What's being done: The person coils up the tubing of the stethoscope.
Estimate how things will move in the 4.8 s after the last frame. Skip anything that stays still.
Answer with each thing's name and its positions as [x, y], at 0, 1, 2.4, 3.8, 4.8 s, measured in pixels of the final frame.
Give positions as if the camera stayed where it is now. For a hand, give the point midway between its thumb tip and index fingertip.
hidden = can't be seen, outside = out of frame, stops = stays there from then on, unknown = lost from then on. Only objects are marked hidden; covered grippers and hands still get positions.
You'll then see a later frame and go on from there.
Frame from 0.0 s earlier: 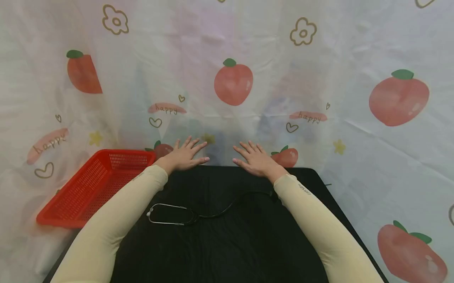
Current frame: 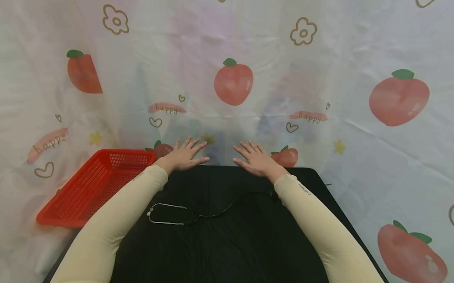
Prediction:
black stethoscope: [213, 215] [218, 198] [244, 211] [221, 198] [223, 196]

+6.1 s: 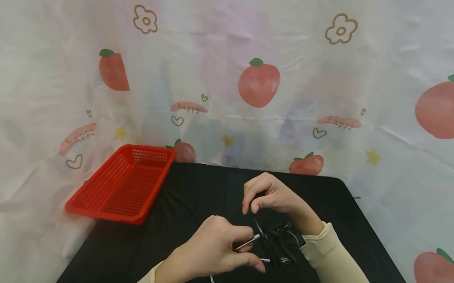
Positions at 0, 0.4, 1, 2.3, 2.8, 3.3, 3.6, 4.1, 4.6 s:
black stethoscope: [272, 244] [238, 211] [229, 201] [236, 212] [243, 223] [245, 227] [248, 229] [242, 222] hidden
left hand: [255, 259] [245, 229] [230, 215] [245, 223] [242, 235] [242, 237] [245, 239] [245, 235] unknown
right hand: [259, 208] [258, 215] [268, 229] [261, 221] [265, 221] [267, 233] [269, 231] [262, 222] unknown

